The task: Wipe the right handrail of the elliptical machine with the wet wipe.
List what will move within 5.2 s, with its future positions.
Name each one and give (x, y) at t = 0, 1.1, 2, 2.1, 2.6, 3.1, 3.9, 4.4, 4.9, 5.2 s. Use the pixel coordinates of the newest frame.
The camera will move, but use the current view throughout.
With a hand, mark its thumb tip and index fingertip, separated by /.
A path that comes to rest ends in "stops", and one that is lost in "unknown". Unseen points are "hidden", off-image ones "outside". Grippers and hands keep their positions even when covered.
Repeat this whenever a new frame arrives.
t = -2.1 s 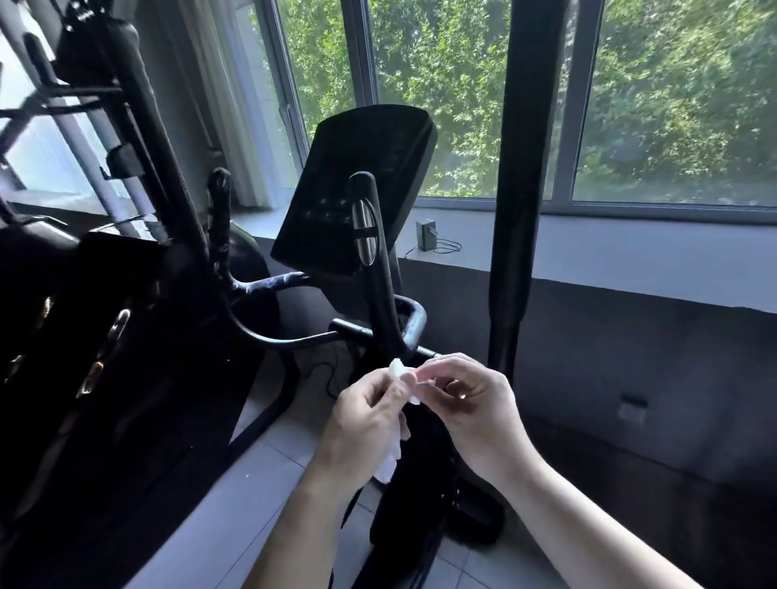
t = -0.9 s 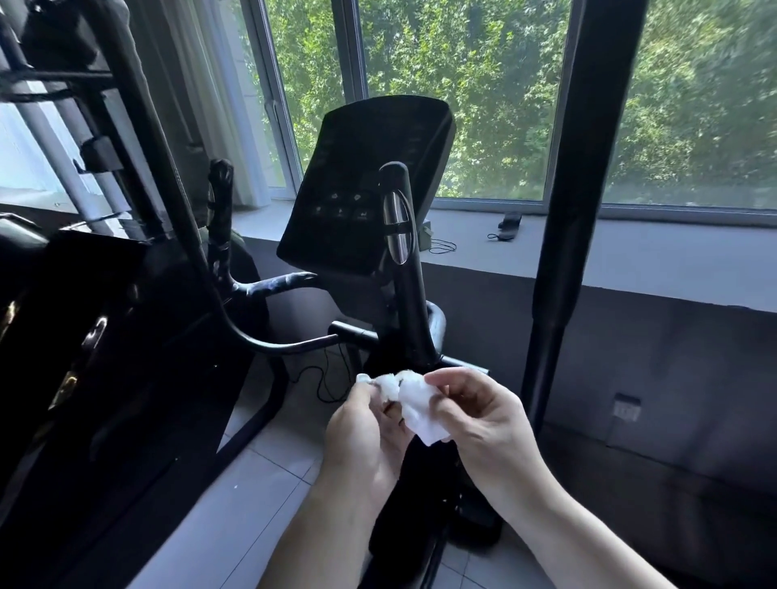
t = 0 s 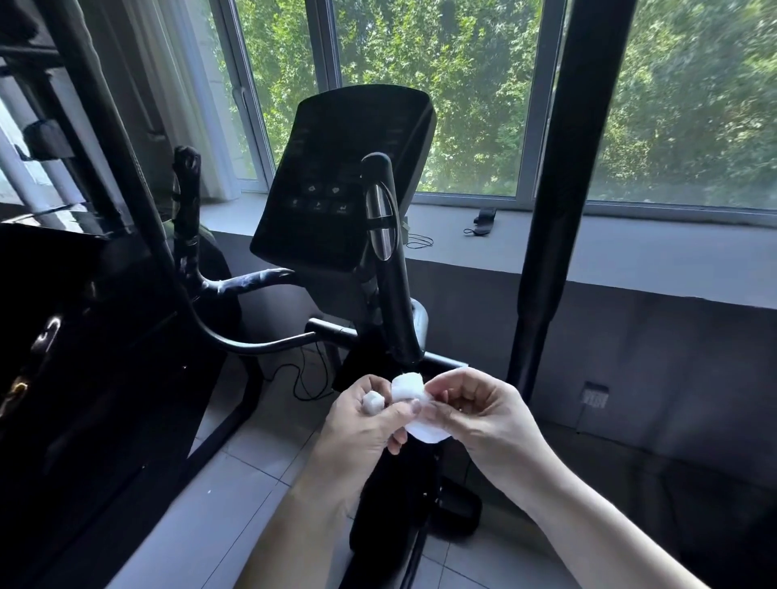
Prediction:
white wet wipe: (410, 404) (397, 412) (415, 420) (415, 420) (406, 425) (403, 426) (395, 414) (411, 407) (412, 398) (383, 392)
left hand: (418, 406)/(395, 404) (389, 378)/(397, 401) (411, 406)/(394, 416) (404, 406)/(394, 411) (394, 422)/(378, 423) (412, 416)/(388, 425) (355, 406)/(333, 418) (426, 430)/(405, 394) (392, 413)/(410, 402) (359, 385)/(378, 390)
right hand: (417, 410)/(424, 398) (405, 414)/(416, 406) (444, 392)/(432, 407) (436, 389)/(423, 394) (428, 430)/(409, 409) (416, 432)/(406, 409) (479, 401)/(480, 402) (462, 379)/(460, 387) (486, 359)/(482, 366) (438, 364)/(439, 369)

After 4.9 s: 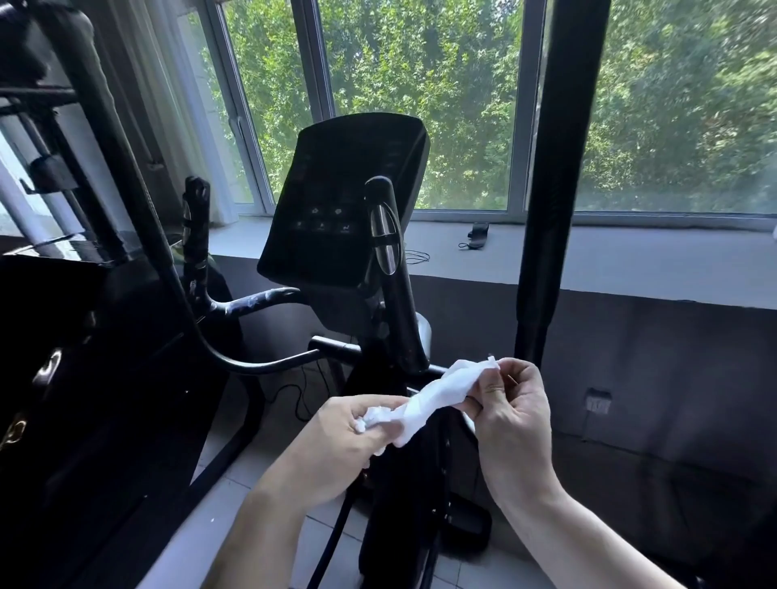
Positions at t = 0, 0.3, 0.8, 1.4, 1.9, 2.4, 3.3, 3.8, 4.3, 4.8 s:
white wet wipe: (422, 404) (394, 400) (329, 393) (372, 382) (407, 387) hidden hidden (363, 344) (366, 356) (380, 357)
small white wet wipe piece: hidden hidden (400, 413) (423, 378) (441, 376) (405, 268) (399, 335) (423, 347) (432, 364) (421, 351)
left hand: (404, 419)/(420, 408) (371, 394)/(389, 398) (330, 373)/(336, 402) (406, 383)/(403, 359) (443, 373)/(440, 365) (384, 299)/(385, 306) (387, 325)/(388, 326) (394, 341)/(393, 337) (400, 347)/(400, 341) (411, 346)/(404, 333)
right hand: (490, 364)/(487, 370) (445, 371)/(446, 375) (400, 418)/(397, 416) (439, 384)/(422, 373) (445, 365)/(443, 366) (404, 265)/(412, 248) (399, 343)/(393, 334) (425, 361)/(421, 351) (427, 373)/(426, 362) (432, 362)/(425, 347)

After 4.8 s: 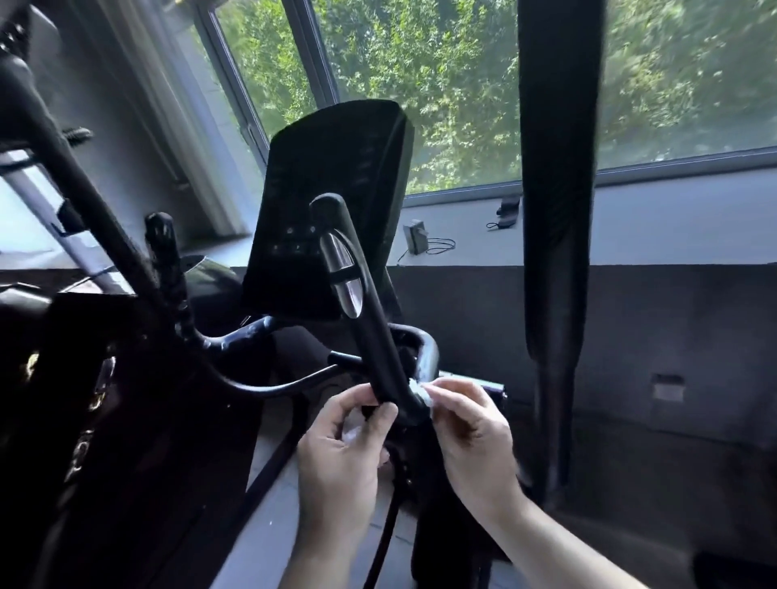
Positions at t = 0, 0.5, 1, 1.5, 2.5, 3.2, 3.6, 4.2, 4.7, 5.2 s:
white wet wipe: (353, 424) (357, 440) (370, 428) (364, 430) (361, 428) (323, 458) (312, 371) (314, 399) (332, 399) (330, 401)
small white wet wipe piece: (420, 392) (416, 399) (424, 400) (444, 330) (427, 388) (360, 416) (343, 347) (342, 376) (359, 368) (355, 381)
left hand: (393, 404)/(384, 388) (393, 403)/(383, 391) (407, 400)/(386, 394) (409, 402)/(384, 394) (409, 404)/(382, 397) (368, 441)/(365, 427) (335, 343)/(337, 325) (341, 369)/(351, 366) (363, 364)/(364, 366) (349, 372)/(363, 369)
right hand: (437, 402)/(423, 388) (419, 415)/(415, 397) (432, 407)/(424, 400) (451, 328)/(443, 326) (437, 410)/(430, 389) (369, 446)/(369, 434) (400, 373)/(374, 343) (391, 370)/(364, 341) (400, 372)/(379, 339) (405, 392)/(375, 350)

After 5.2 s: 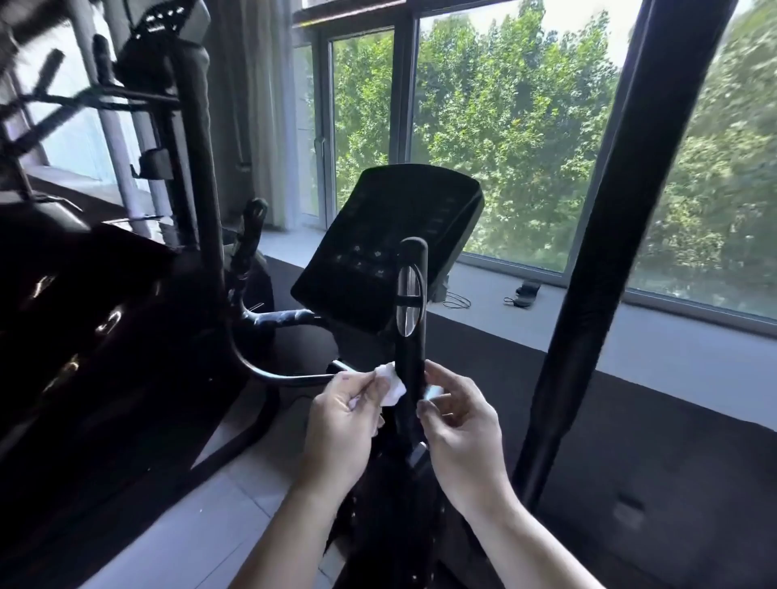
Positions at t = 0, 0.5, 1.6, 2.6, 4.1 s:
small white wet wipe piece: (388, 384) (386, 386) (401, 410) (386, 420) (423, 380)
left hand: (387, 375)/(396, 377) (390, 387)/(388, 376) (398, 402)/(411, 405) (391, 422)/(387, 419) (423, 372)/(425, 376)
right hand: (422, 407)/(416, 364) (411, 419)/(401, 363) (412, 424)/(416, 367) (426, 429)/(415, 366) (395, 409)/(404, 366)

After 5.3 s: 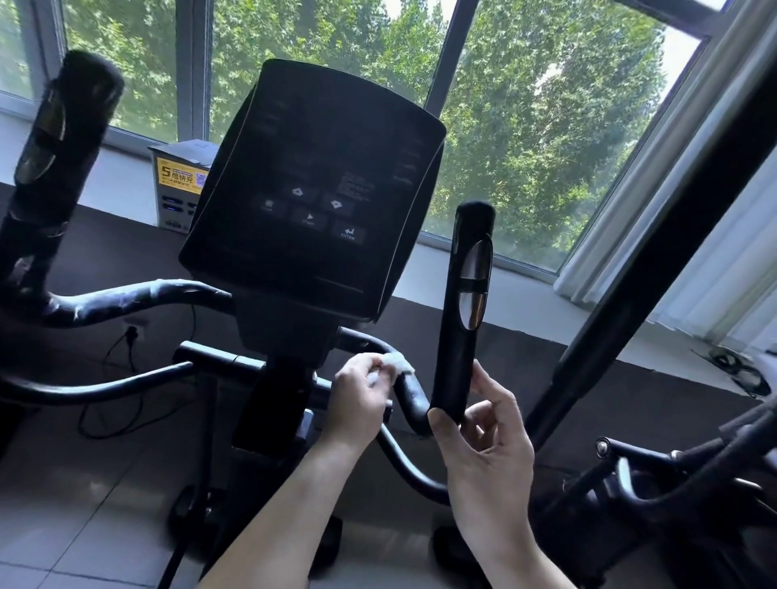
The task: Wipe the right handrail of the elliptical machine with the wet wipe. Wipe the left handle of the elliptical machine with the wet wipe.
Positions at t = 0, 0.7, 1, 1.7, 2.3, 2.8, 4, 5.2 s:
white wet wipe: hidden hidden hidden (411, 485) (421, 443) (422, 441) (447, 494) hidden
small white wet wipe piece: (397, 364) (376, 375) (383, 380) (447, 454) (449, 403) (427, 400) (533, 492) hidden
left hand: (390, 365)/(392, 368) (375, 378)/(379, 379) (385, 387)/(392, 384) (456, 451)/(459, 449) (466, 421)/(441, 410) (466, 424)/(443, 411) (468, 475)/(456, 438) (465, 391)/(456, 372)
right hand: (431, 412)/(474, 366) (432, 415)/(466, 368) (433, 416)/(466, 368) (463, 448)/(470, 441) (459, 396)/(459, 400) (422, 408)/(423, 409) (537, 505)/(537, 489) (483, 377)/(474, 372)

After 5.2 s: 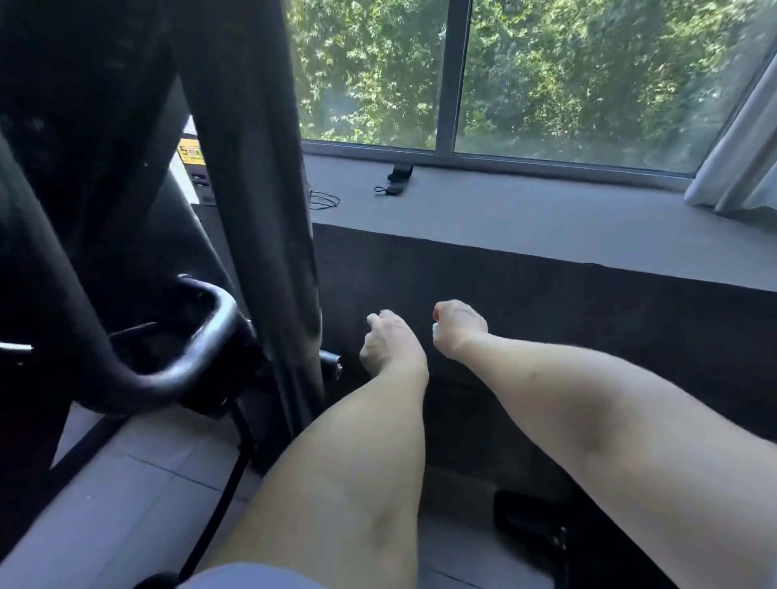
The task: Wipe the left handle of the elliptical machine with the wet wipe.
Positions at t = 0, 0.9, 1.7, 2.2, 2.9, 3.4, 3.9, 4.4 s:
white wet wipe: hidden hidden (278, 293) (280, 288) (192, 381) (180, 403) (205, 385) (221, 377)
small white wet wipe piece: hidden (318, 286) (272, 277) (272, 269) (186, 294) (145, 367) (167, 371) (189, 350)
left hand: (393, 346)/(385, 323) (297, 330)/(289, 317) (274, 278)/(282, 280) (269, 264)/(269, 278) (171, 352)/(134, 374) (158, 380)/(130, 389) (187, 367)/(136, 377) (220, 358)/(190, 353)
right hand: (445, 328)/(439, 321) (332, 283)/(319, 284) (272, 273)/(269, 273) (267, 260)/(268, 263) (190, 298)/(187, 285) (140, 368)/(160, 362) (151, 349)/(159, 365) (185, 321)/(192, 348)

